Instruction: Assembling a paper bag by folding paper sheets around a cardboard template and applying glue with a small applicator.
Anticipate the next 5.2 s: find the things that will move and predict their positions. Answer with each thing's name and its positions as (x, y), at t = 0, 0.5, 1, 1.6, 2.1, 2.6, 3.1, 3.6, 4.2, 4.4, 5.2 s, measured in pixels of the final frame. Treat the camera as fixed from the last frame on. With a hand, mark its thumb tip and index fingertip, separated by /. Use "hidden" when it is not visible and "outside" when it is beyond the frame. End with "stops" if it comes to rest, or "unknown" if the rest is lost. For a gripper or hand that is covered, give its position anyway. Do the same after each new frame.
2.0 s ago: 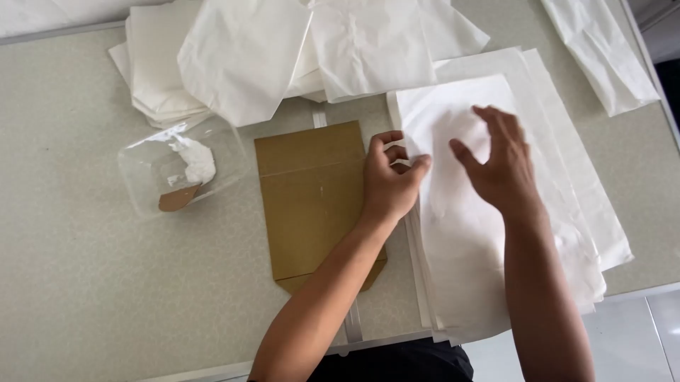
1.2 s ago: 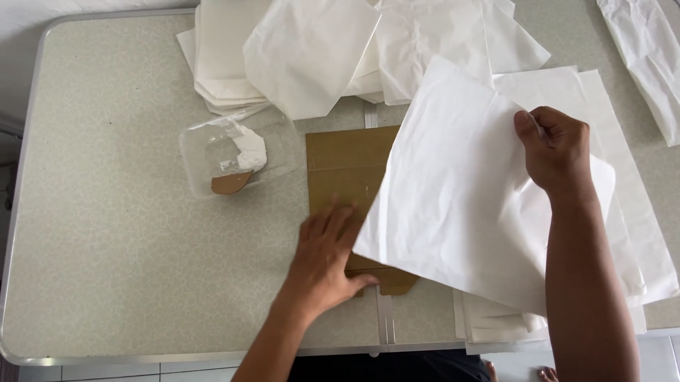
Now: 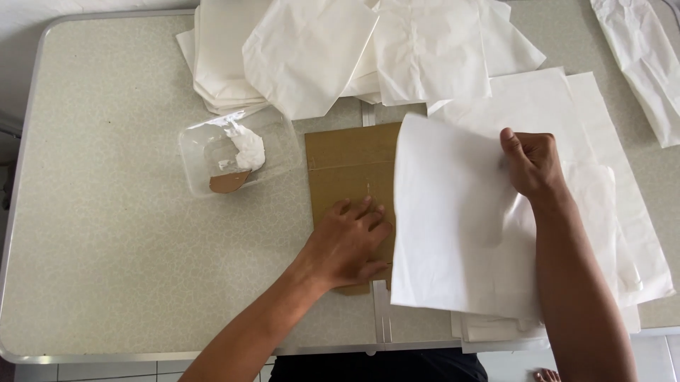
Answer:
white paper sheet: (494, 221) (521, 252) (521, 252) (521, 252) (521, 252) (521, 252) (521, 252) (521, 252) (488, 261) (463, 254) (406, 242)
brown hinged cardboard template: (359, 199) (363, 206) (365, 205) (362, 193) (363, 190) (363, 190) (366, 189) (367, 195) (390, 159) (383, 152) (364, 120)
left hand: (385, 267)/(383, 229) (375, 230)/(355, 181) (377, 231)/(355, 172) (372, 209)/(343, 167) (382, 208)/(358, 174) (390, 251)/(380, 180) (384, 261)/(385, 187) (383, 169)/(370, 178) (404, 93)/(396, 68) (405, 119)/(400, 69) (372, 202)/(372, 162)
right hand: (504, 130)/(534, 159) (443, 165)/(459, 162) (395, 188)/(402, 162) (395, 175)/(420, 145) (395, 177)/(421, 147) (398, 172)/(425, 147) (414, 189)/(428, 136) (469, 195)/(464, 171) (434, 200)/(438, 197) (409, 192)/(415, 191) (386, 214)/(388, 174)

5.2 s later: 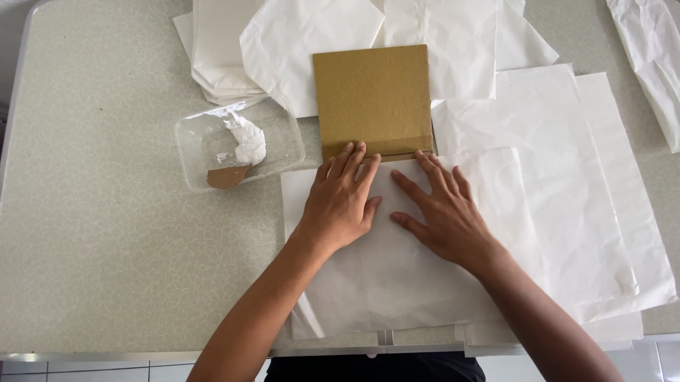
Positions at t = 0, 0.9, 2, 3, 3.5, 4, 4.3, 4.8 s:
white paper sheet: (414, 246) (391, 252) (389, 252) (395, 242) (396, 279) stops
brown hinged cardboard template: (375, 111) (375, 111) (375, 111) (379, 125) (381, 177) (377, 192) stops
left hand: (376, 200)/(377, 160) (361, 207)/(369, 177) (362, 213)/(376, 185) (362, 204)/(376, 186) (381, 279)/(372, 260) (381, 238)/(370, 179) (382, 247)/(373, 172) (388, 238)/(373, 170)
right hand: (391, 214)/(393, 173) (420, 199)/(421, 168) (413, 206)/(427, 163) (434, 128)/(431, 116) (436, 198)/(433, 178) (421, 233)/(414, 195) (406, 250)/(408, 195) (406, 251)/(411, 194)

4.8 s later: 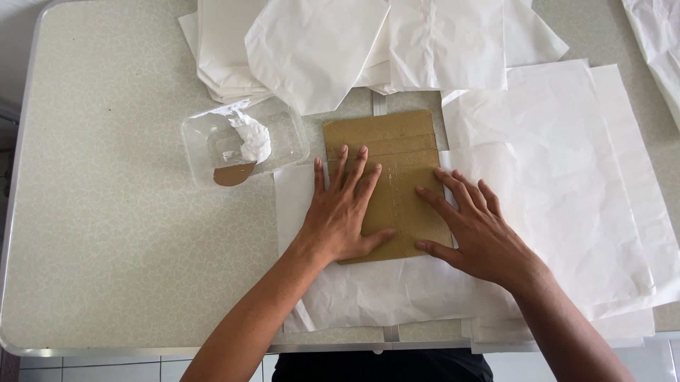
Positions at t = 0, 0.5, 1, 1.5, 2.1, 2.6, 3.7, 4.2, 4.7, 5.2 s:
white paper sheet: (402, 278) (402, 278) (402, 278) (402, 278) (402, 278) (402, 278) (414, 274) (411, 237) (400, 238) (391, 235)
small cardboard glue applicator: (233, 174) (231, 173) (230, 172) (258, 125) (361, 93) (493, 141) (512, 190) (439, 262) (407, 272) (409, 258)
left hand: (395, 236)/(379, 168) (265, 167)/(267, 152) (209, 149)/(218, 150) (218, 125)/(218, 121) (288, 162)/(289, 164) (378, 236)/(366, 224) (396, 242)/(394, 214) (390, 200)/(394, 167) (391, 200)/(385, 165) (380, 194)/(385, 160)
right hand: (413, 248)/(417, 192) (338, 194)/(334, 172) (243, 177)/(239, 179) (272, 125)/(273, 123) (371, 100)/(371, 92) (488, 162)/(494, 153) (512, 210)/(495, 193) (450, 275)/(428, 229) (421, 281)/(403, 261) (425, 271)/(429, 270)

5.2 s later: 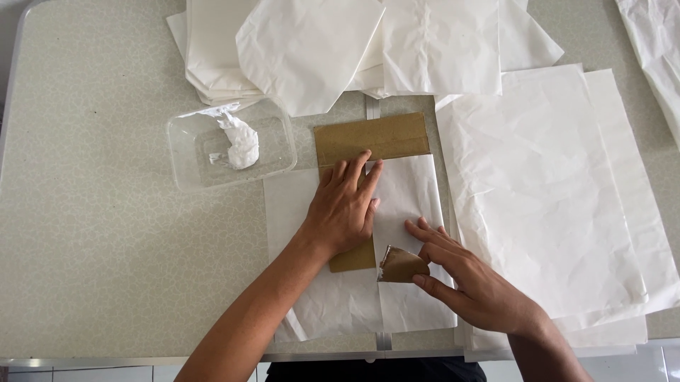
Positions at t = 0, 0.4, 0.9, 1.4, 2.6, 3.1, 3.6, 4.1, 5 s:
white paper sheet: (385, 240) (384, 250) (385, 250) (384, 250) (383, 255) stops
brown hinged cardboard template: (373, 180) (373, 181) (369, 180) (369, 180) (372, 185) (368, 186) (358, 187) stops
small cardboard glue applicator: (402, 265) (410, 192) (423, 160) (423, 156) (467, 127) (397, 192) (386, 190) (389, 188) (397, 157)
left hand: (372, 200)/(379, 165) (373, 202)/(375, 166) (370, 201)/(376, 166) (370, 210)/(367, 170) (371, 217)/(369, 175) (370, 221)/(368, 177) (370, 224)/(364, 174) (370, 224)/(361, 168) (370, 223)/(360, 165)
right hand: (417, 280)/(422, 278) (420, 217)/(431, 213) (438, 175)/(444, 185) (438, 172)/(443, 180) (453, 145)/(459, 129) (404, 186)/(405, 186) (401, 183)/(398, 189) (403, 180)/(400, 186) (416, 161)/(412, 158)

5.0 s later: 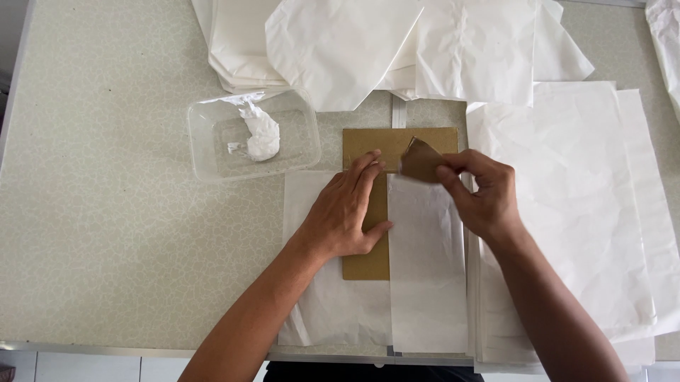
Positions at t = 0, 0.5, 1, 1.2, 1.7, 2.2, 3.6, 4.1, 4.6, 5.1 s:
small cardboard glue applicator: (422, 161) (407, 192) (415, 168) (418, 171) (343, 123) (265, 107) (414, 213) (404, 215) (422, 219) (414, 225)
left hand: (388, 226)/(383, 167) (388, 228)/(382, 165) (386, 228)/(381, 163) (386, 228)/(381, 164) (385, 230)/(383, 172) (390, 224)/(385, 191) (385, 223)/(376, 155) (372, 206)/(377, 151) (366, 204)/(402, 187) (366, 202)/(398, 191)
right hand: (441, 167)/(438, 163) (418, 193)/(419, 193) (429, 172)/(430, 168) (431, 172)/(430, 170) (364, 133)/(366, 104) (290, 96)/(273, 96) (429, 207)/(420, 208) (417, 211)/(411, 218) (425, 213)/(425, 209) (425, 224)/(416, 223)

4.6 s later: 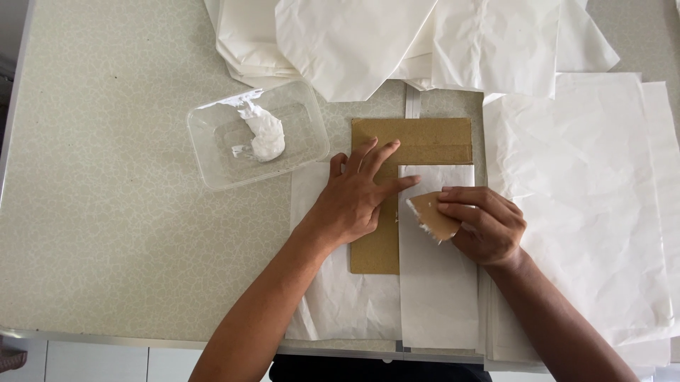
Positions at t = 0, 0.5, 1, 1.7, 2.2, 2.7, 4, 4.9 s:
white paper sheet: (406, 256) (405, 258) (405, 255) (405, 257) (404, 230) stops
brown hinged cardboard template: (394, 180) (394, 180) (394, 180) (394, 178) (398, 155) stops
small cardboard glue applicator: (433, 215) (425, 222) (423, 215) (419, 222) (427, 241) (425, 187) (425, 207) (430, 236)
left hand: (375, 199)/(412, 182) (375, 197)/(408, 186) (374, 197)/(410, 187) (371, 198)/(410, 186) (374, 172)/(410, 161) stops
right hand: (436, 209)/(437, 206) (437, 221)/(428, 220) (436, 208)/(422, 208) (428, 218)/(415, 215) (439, 236)/(423, 233) (438, 182)/(421, 180) (433, 215)/(439, 187) (434, 238)/(433, 218)

